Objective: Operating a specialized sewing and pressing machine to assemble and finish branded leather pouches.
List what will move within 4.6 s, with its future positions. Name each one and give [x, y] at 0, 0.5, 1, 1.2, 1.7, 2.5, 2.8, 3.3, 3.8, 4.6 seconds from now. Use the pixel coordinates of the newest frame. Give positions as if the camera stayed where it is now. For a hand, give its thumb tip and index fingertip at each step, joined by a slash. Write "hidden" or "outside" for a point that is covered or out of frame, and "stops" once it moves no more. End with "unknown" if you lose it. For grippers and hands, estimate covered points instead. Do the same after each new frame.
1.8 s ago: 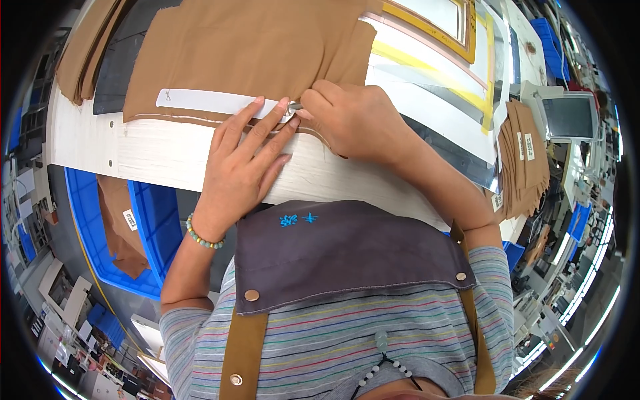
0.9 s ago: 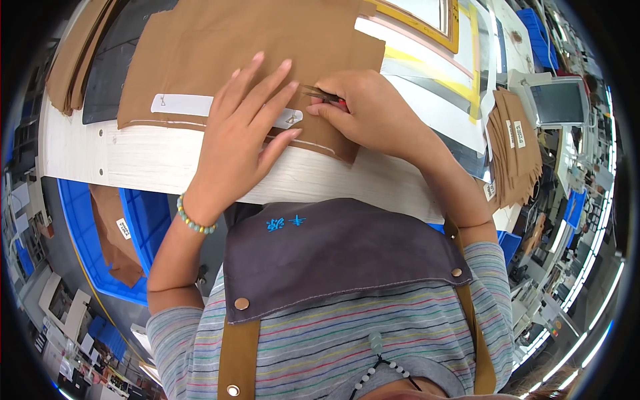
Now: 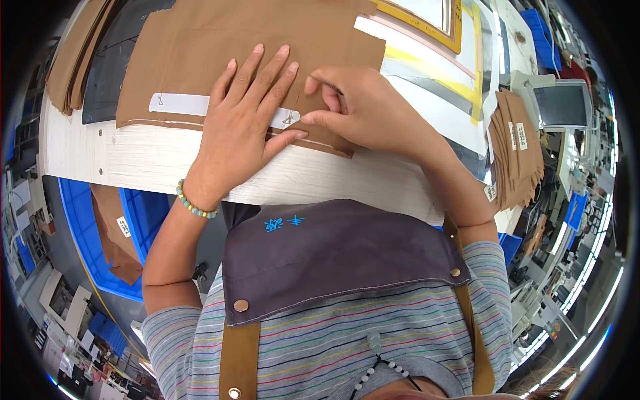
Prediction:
brown fabric pouch panel with label: [249, 70] [250, 70] [250, 70] [250, 69] [249, 68] [247, 62] [250, 61] [295, 76] [289, 101] [300, 112]
red and black thread snips: [338, 92] [344, 80] [364, 74] [335, 90] [455, 67] [470, 115] [416, 103] [482, 83] [436, 66] [366, 52]
right hand: [312, 109]/[322, 100] [313, 100]/[324, 99] [343, 74]/[345, 70] [333, 91]/[344, 81] [416, 63]/[443, 84] [437, 100]/[419, 92] [386, 101]/[377, 90] [431, 55]/[414, 45] [301, 100]/[290, 85] [329, 59]/[325, 69]

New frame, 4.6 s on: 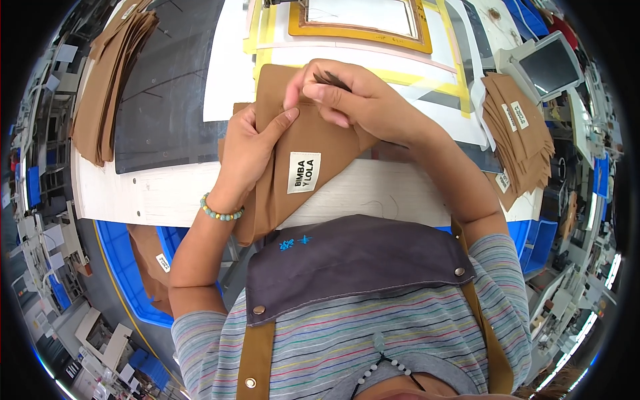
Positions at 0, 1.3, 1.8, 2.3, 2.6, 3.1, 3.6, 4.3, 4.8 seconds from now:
brown fabric pouch panel with label: [298, 145] [300, 135] [305, 134] [305, 132] [305, 134] [310, 89] [327, 134] [328, 135] [335, 134]
red and black thread snips: [334, 83] [379, 137] [391, 122] [462, 126] [472, 137] [472, 137] [472, 137] [471, 138] [483, 144]
left hand: [296, 113]/[296, 111] [265, 99]/[279, 100] [261, 98]/[276, 100] [251, 94]/[273, 96] [253, 92]/[275, 93] [178, 77]/[218, 49] [264, 108]/[269, 94] [256, 93]/[268, 86] [258, 88]/[273, 83]
right hand: [307, 97]/[309, 105] [354, 156]/[354, 134] [374, 128]/[382, 122] [450, 128]/[461, 120] [449, 135]/[450, 110] [374, 86]/[358, 63] [457, 131]/[463, 111] [472, 142]/[473, 130] [476, 127]/[476, 125]

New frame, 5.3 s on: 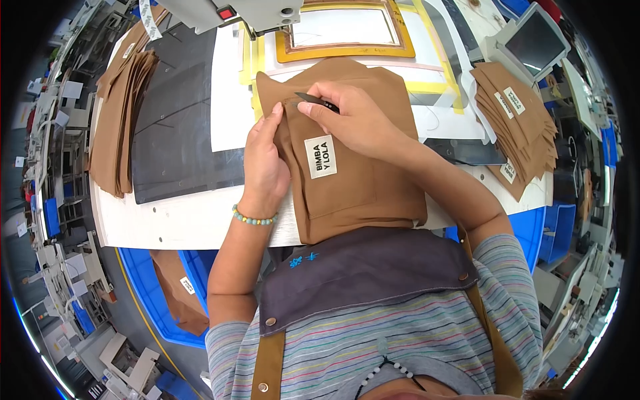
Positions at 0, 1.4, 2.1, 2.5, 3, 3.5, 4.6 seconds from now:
red and black thread snips: [318, 102] [320, 102] [403, 37] [324, 99] stops
left hand: [275, 106]/[292, 99] [285, 109]/[297, 101] [291, 114]/[304, 109] [281, 111]/[295, 100] [283, 113]/[297, 101] [292, 113]/[305, 110] [281, 108]/[303, 101]
right hand: [300, 107]/[311, 115] [303, 105]/[315, 111] [402, 9]/[401, 40] [299, 101]/[324, 118] [303, 108]/[315, 115] [303, 105]/[313, 114] [301, 110]/[315, 109]

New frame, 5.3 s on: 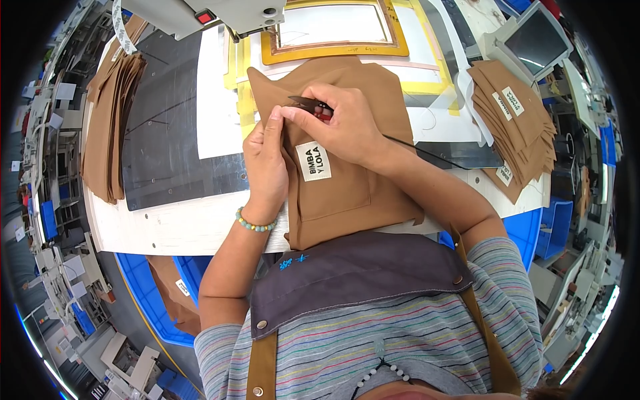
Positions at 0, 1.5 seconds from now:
brown fabric pouch panel with label: [342, 157] [268, 136]
red and black thread snips: [312, 106] [381, 111]
left hand: [271, 113]/[293, 109] [277, 182]/[303, 166]
right hand: [288, 113]/[303, 111] [355, 126]/[353, 118]

